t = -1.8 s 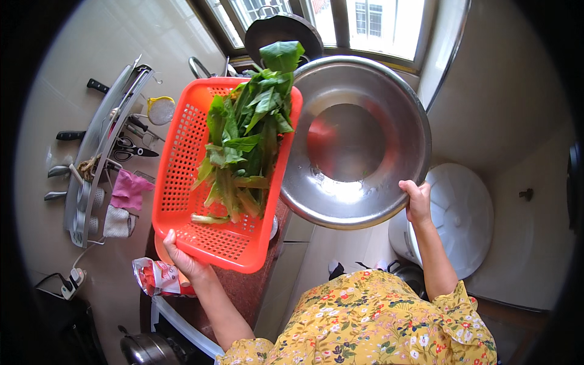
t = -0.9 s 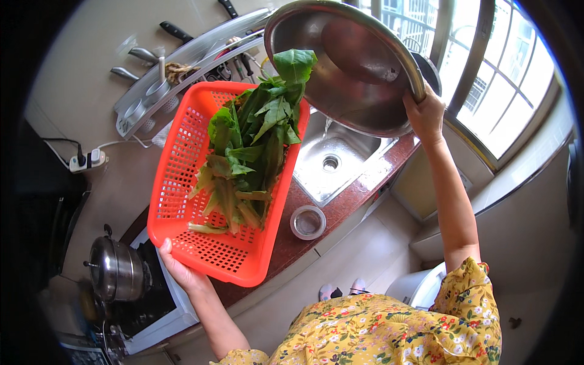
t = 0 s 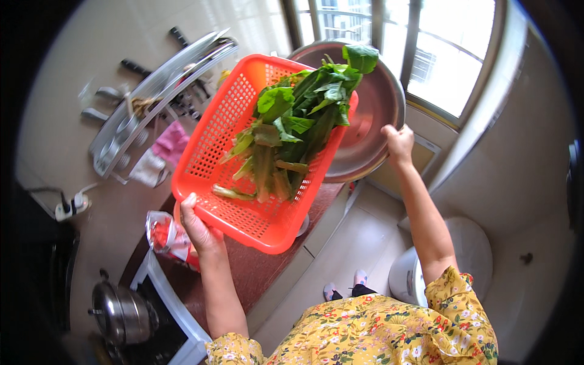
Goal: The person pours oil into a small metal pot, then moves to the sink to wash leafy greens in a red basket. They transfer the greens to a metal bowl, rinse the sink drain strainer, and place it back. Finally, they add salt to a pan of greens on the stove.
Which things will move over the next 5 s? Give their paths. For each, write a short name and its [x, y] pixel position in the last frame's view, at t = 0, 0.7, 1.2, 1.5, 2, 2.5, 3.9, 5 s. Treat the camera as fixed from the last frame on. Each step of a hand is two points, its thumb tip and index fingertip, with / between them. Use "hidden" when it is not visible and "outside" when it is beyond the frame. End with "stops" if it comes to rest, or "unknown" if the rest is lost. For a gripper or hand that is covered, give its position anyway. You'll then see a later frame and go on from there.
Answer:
red plastic basket of leafy greens: [265, 153] [494, 280] [474, 312] stops
large steel bowl: [351, 114] [479, 279] [467, 314] [465, 308] [469, 322] stops
round metal sink strainer: [303, 224] [303, 224] [303, 224] [303, 224] [303, 224] [295, 231] [284, 191] [279, 174]
left hand: [190, 196]/[195, 179] [452, 236]/[455, 232] [451, 282]/[446, 276] [427, 288]/[425, 286] [339, 281]/[341, 279] [288, 248]/[283, 250] [284, 220]/[281, 220] [279, 199]/[277, 199]
right hand: [386, 128]/[388, 128] [460, 326]/[461, 326] [439, 349]/[439, 349] [440, 344]/[441, 343] [427, 364]/outside [324, 224]/[325, 223] [322, 185]/[323, 187] [302, 161]/[304, 161]

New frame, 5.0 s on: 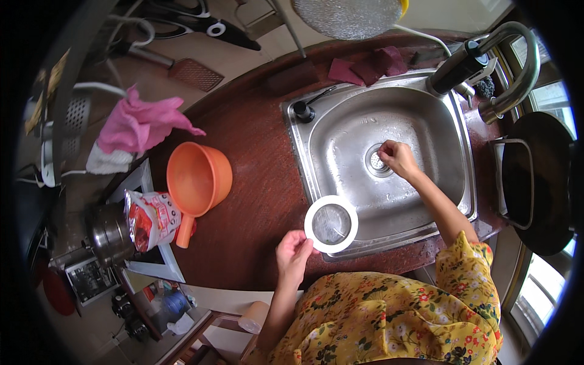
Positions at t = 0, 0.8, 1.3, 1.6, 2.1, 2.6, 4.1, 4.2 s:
round metal sink strainer: [331, 224] [318, 236] [275, 282] [252, 300] [262, 292] [274, 270] [262, 280] [262, 280]
left hand: [310, 239]/[309, 236] [306, 242]/[306, 237] [274, 283]/[275, 276] [258, 303]/[256, 297] [255, 297]/[253, 293] [279, 293]/[270, 288] [255, 254]/[251, 259] [255, 254]/[252, 259]
right hand: [380, 154]/[382, 153] [346, 245]/[345, 243] [305, 277]/[289, 281] [277, 283]/[257, 287] [287, 280]/[280, 245] [301, 266]/[312, 225] [289, 268]/[291, 235] [289, 268]/[291, 236]

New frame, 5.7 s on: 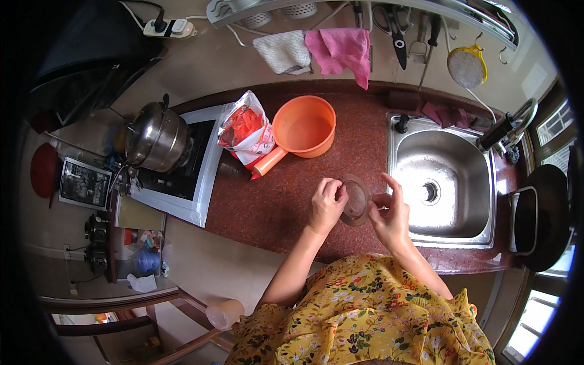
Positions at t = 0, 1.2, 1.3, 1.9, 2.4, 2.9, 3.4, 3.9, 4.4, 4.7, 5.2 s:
round metal sink strainer: [352, 200] [366, 192] [365, 191] [362, 183] [356, 191] [356, 191] [357, 192] [358, 192] [359, 194] [360, 194] [365, 188]
left hand: [342, 187]/[340, 184] [234, 133]/[235, 106] [232, 134]/[235, 106] [343, 207]/[349, 196] [342, 212]/[343, 206] [344, 211]/[346, 204] [342, 212]/[348, 205] [354, 201]/[353, 195] [360, 195]/[361, 190] [355, 191]/[352, 189] [241, 131]/[242, 125]
right hand: [373, 203]/[386, 173] [389, 196]/[404, 169] [389, 195]/[404, 169] [389, 188]/[404, 163] [382, 195]/[397, 168] [381, 195]/[397, 170] [384, 196]/[398, 171] [383, 194]/[398, 170] [381, 199]/[396, 172] [383, 196]/[398, 170] [393, 191]/[410, 165]

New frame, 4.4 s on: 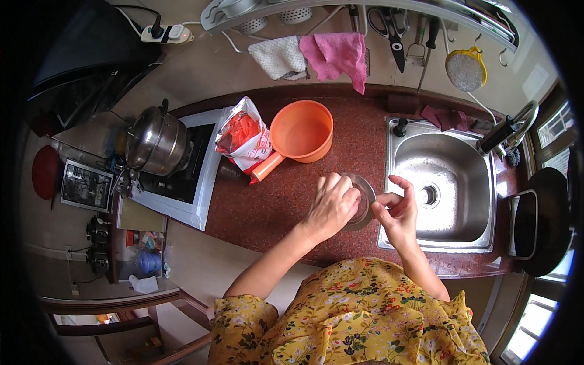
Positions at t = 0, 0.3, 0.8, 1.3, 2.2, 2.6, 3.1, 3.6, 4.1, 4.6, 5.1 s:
round metal sink strainer: [353, 201] [353, 200] [359, 194] [357, 187] [351, 197] [356, 193] [411, 186] [425, 221] [447, 188] [429, 199] [429, 196]
left hand: [355, 202]/[355, 197] [349, 198]/[346, 197] [238, 138]/[239, 132] [319, 202]/[324, 193] [337, 216]/[335, 213] [261, 140]/[258, 143] [228, 145]/[229, 132] [316, 174]/[321, 169] [328, 194]/[333, 192] [291, 240]/[295, 237] [318, 258]/[314, 265]
right hand: [376, 205]/[390, 178] [377, 202]/[393, 176] [388, 197]/[405, 171] [387, 190]/[403, 165] [378, 199]/[394, 171] [385, 195]/[401, 169] [435, 195]/[448, 180] [444, 211]/[440, 179] [462, 191]/[471, 177] [441, 205]/[449, 201] [437, 204]/[439, 192]

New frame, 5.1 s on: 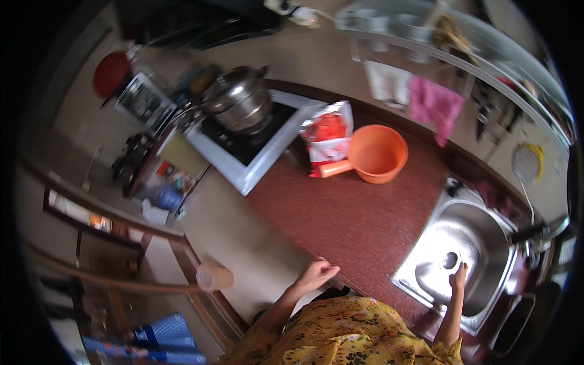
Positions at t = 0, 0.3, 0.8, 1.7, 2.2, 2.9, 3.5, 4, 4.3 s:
left hand: [335, 269]/[328, 274] [315, 273]/[305, 284] [240, 264]/[248, 267] [200, 232]/[204, 236] [194, 224]/[196, 227] [191, 212]/[193, 215] [186, 156]/[188, 158] [181, 124]/[182, 128] [182, 117]/[189, 127]
right hand: [452, 269]/[458, 260] [398, 253]/[399, 256] [255, 270]/[263, 269] [224, 149]/[224, 138] [221, 146]/[225, 132] [187, 157]/[193, 154] [186, 130]/[190, 135] [187, 121]/[184, 123] [184, 120]/[182, 124]

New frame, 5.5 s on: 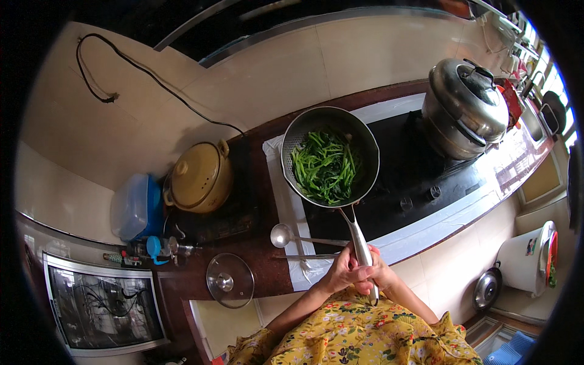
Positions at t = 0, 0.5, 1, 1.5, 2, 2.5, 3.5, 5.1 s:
left hand: [371, 270]/[370, 247] [374, 269]/[379, 244] [384, 263]/[392, 239] [386, 239]/[390, 223] [384, 237]/[386, 224] [357, 279]/[360, 268] outside outside
right hand: [358, 270]/[357, 268] [361, 266]/[366, 270] [374, 261]/[380, 267] [380, 237]/[381, 242] [376, 239]/[376, 241] [401, 222]/[386, 240] [354, 323]/[357, 313] [331, 343]/[337, 334]

